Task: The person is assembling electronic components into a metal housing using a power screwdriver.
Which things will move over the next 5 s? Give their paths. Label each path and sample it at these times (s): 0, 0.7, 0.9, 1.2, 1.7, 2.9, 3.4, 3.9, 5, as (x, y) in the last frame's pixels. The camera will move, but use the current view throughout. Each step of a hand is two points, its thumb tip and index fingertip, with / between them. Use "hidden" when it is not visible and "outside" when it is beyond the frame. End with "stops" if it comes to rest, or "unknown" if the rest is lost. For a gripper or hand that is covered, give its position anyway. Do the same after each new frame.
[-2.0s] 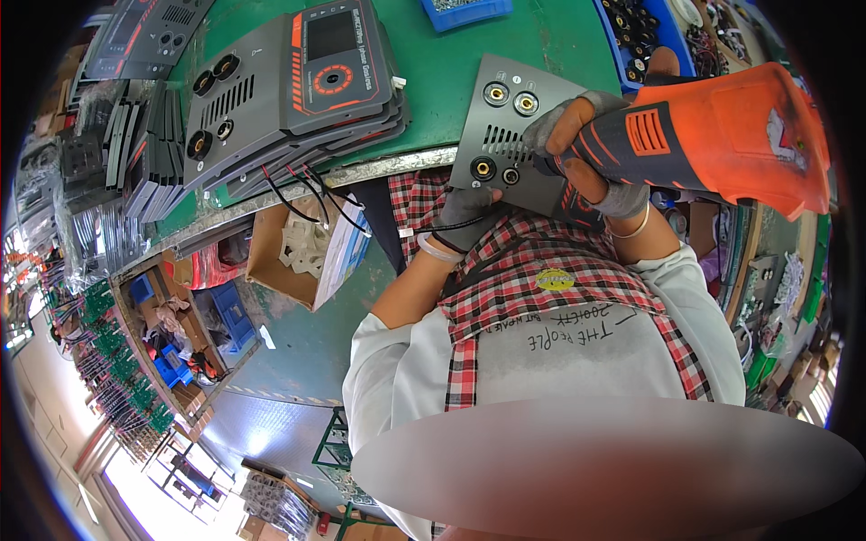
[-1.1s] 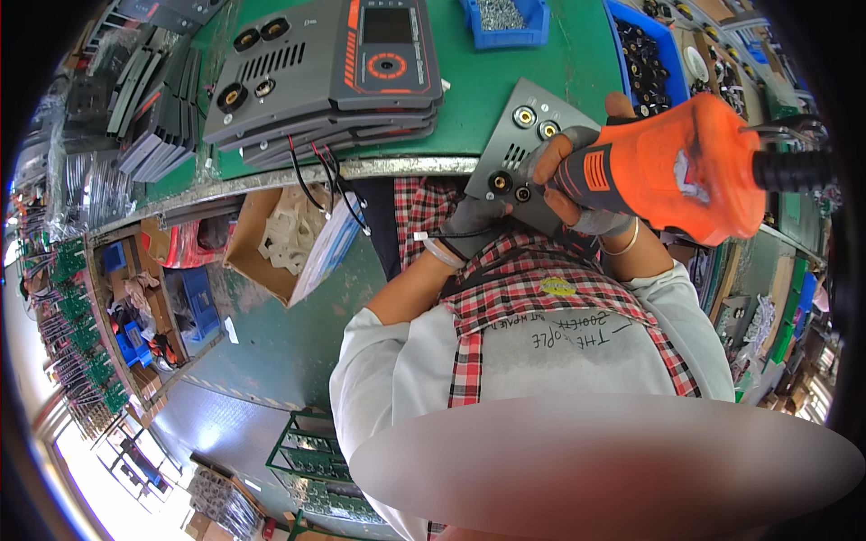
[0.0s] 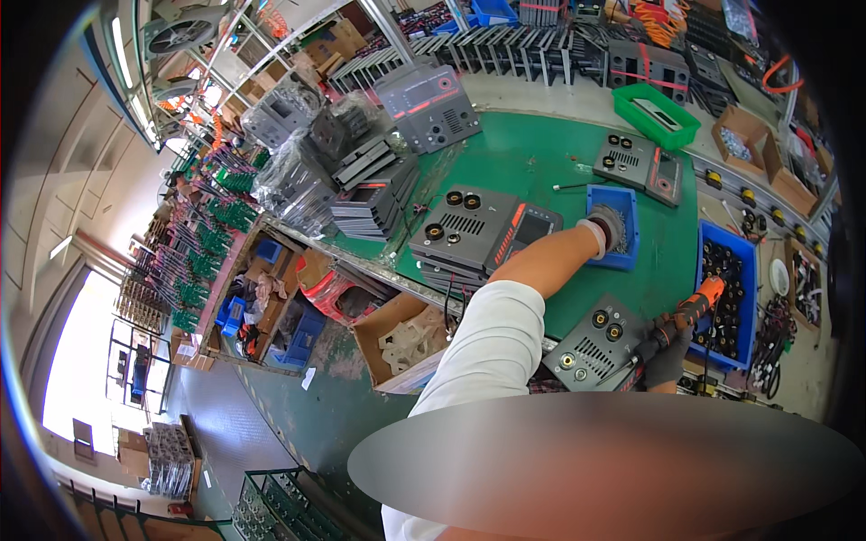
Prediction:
orange power screwdriver: (685, 315) (680, 308) (699, 311) (756, 357) (739, 395) (705, 374) (685, 376) (669, 355) (732, 304)
small silver screw: hidden hidden hidden (609, 277) hidden (593, 352) hidden hidden hidden
left hand: (600, 239)/(603, 233) (599, 220)/(597, 217) (599, 208)/(598, 207) (611, 272)/(607, 272) (604, 341)/(601, 349) (548, 375)/(541, 382) (573, 385)/(578, 387) (577, 384)/(584, 384) (566, 366)/(572, 372)
right hand: (682, 316)/(674, 312) (670, 313)/(664, 310) (682, 321)/(677, 318) (730, 358)/(725, 342) (692, 389)/(743, 347) (661, 371)/(656, 363) (603, 370)/(607, 364) (582, 365)/(587, 357) (720, 327)/(744, 307)

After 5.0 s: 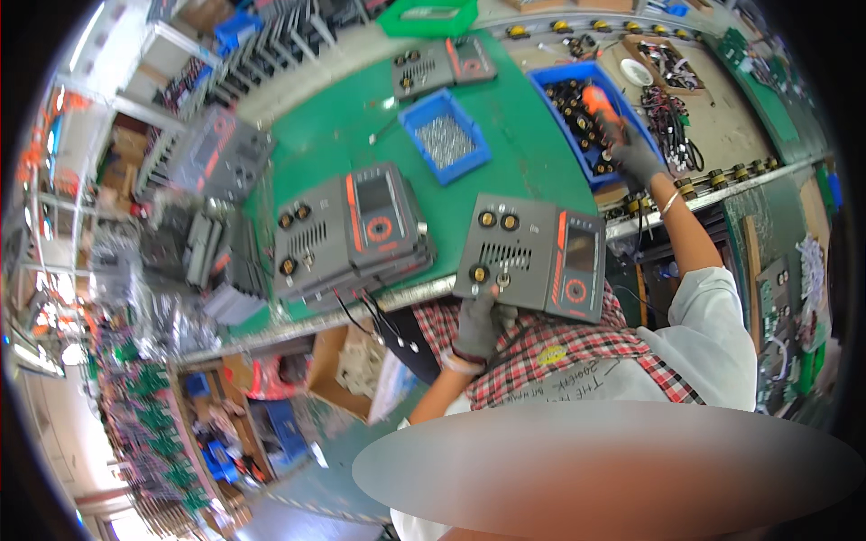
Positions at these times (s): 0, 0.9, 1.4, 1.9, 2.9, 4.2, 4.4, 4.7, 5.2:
gray metal panel with large screen: (532, 257) (559, 232) (564, 230) (596, 194) (542, 209) (540, 190) (547, 212) (458, 182) (338, 225)
left hand: (496, 287)/(505, 286) (475, 265)/(500, 260) (493, 274)/(519, 263) (551, 251)/(554, 241) (495, 289)/(493, 260) (490, 276)/(489, 232) (483, 277)/(472, 245) (389, 254)/(359, 221) (281, 251)/(270, 256)
right hand: (611, 148)/(621, 117) (602, 258)/(580, 233) (604, 254)/(583, 226) (656, 244)/(627, 222) (613, 256)/(582, 215) (593, 223)/(566, 205) (614, 229)/(585, 209) (552, 170)/(530, 150) (381, 200)/(389, 176)

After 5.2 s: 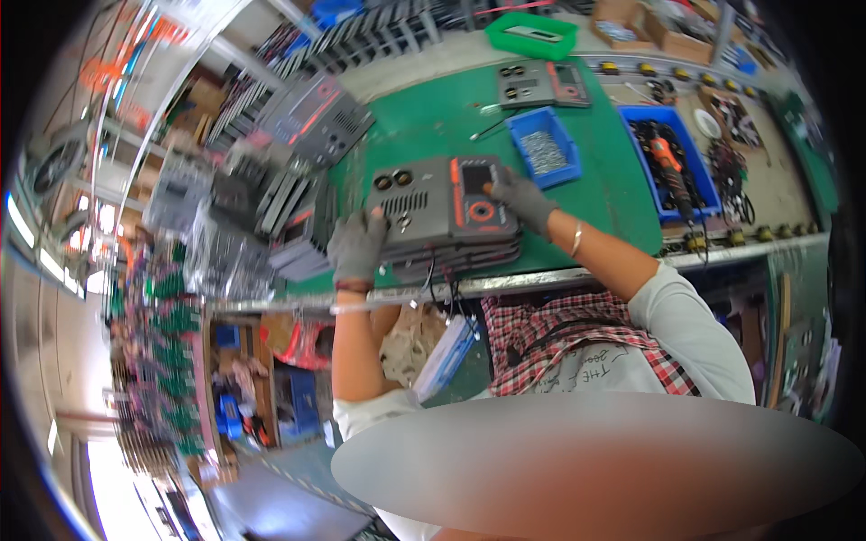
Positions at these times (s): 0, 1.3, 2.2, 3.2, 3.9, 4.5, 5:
gray panel with digital display: (797, 358) (797, 358) (797, 358) (797, 358) (797, 358) (819, 351) (814, 298)
left hand: (379, 213)/(363, 218) (686, 166)/(680, 125) (791, 250)/(802, 209) (783, 339)/(787, 332) (790, 314)/(795, 326) (817, 327)/(820, 333) (820, 257)/(813, 267)
right hand: (485, 189)/(491, 171) (682, 124)/(654, 122) (804, 260)/(792, 238) (802, 417)/(801, 409) (774, 430)/(790, 423) (765, 442)/(780, 423) unknown

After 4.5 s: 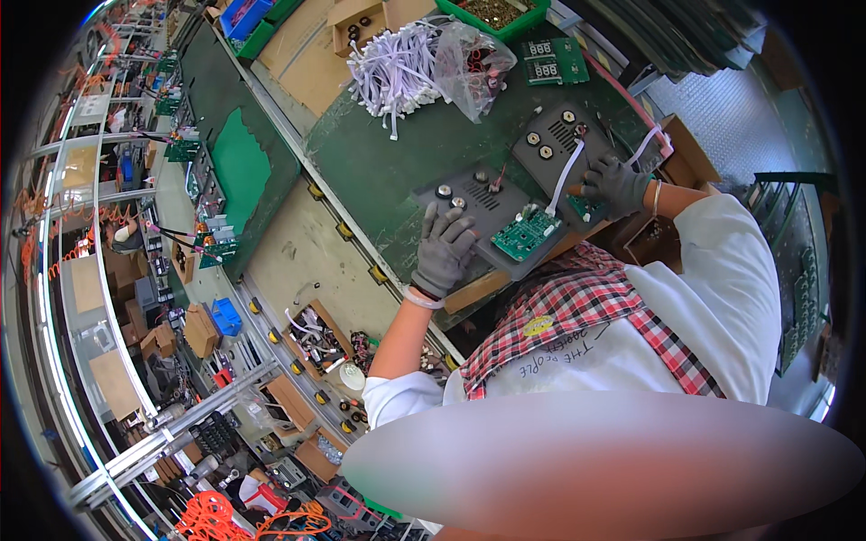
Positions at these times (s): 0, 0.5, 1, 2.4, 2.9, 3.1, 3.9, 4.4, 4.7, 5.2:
gray panel with digital display: (491, 220) (425, 230) (443, 226) stops
gray panel with digital display: (568, 162) (574, 175) (535, 176) stops
small red and black knob: hidden hidden hidden hidden hidden hidden (525, 110) (561, 102) (576, 104) (548, 122)
left hand: (471, 247)/(471, 234) (373, 245)/(388, 237) (402, 231)/(409, 245) (450, 269)/(421, 269) stops
right hand: (610, 219)/(577, 187) (550, 157)/(538, 161) (515, 139)/(508, 125) (473, 75)/(471, 66) (481, 79)/(470, 73) (473, 71)/(471, 64) (514, 98)/(505, 91) (545, 87)/(543, 89) (561, 87)/(554, 85) (552, 129)/(544, 113)

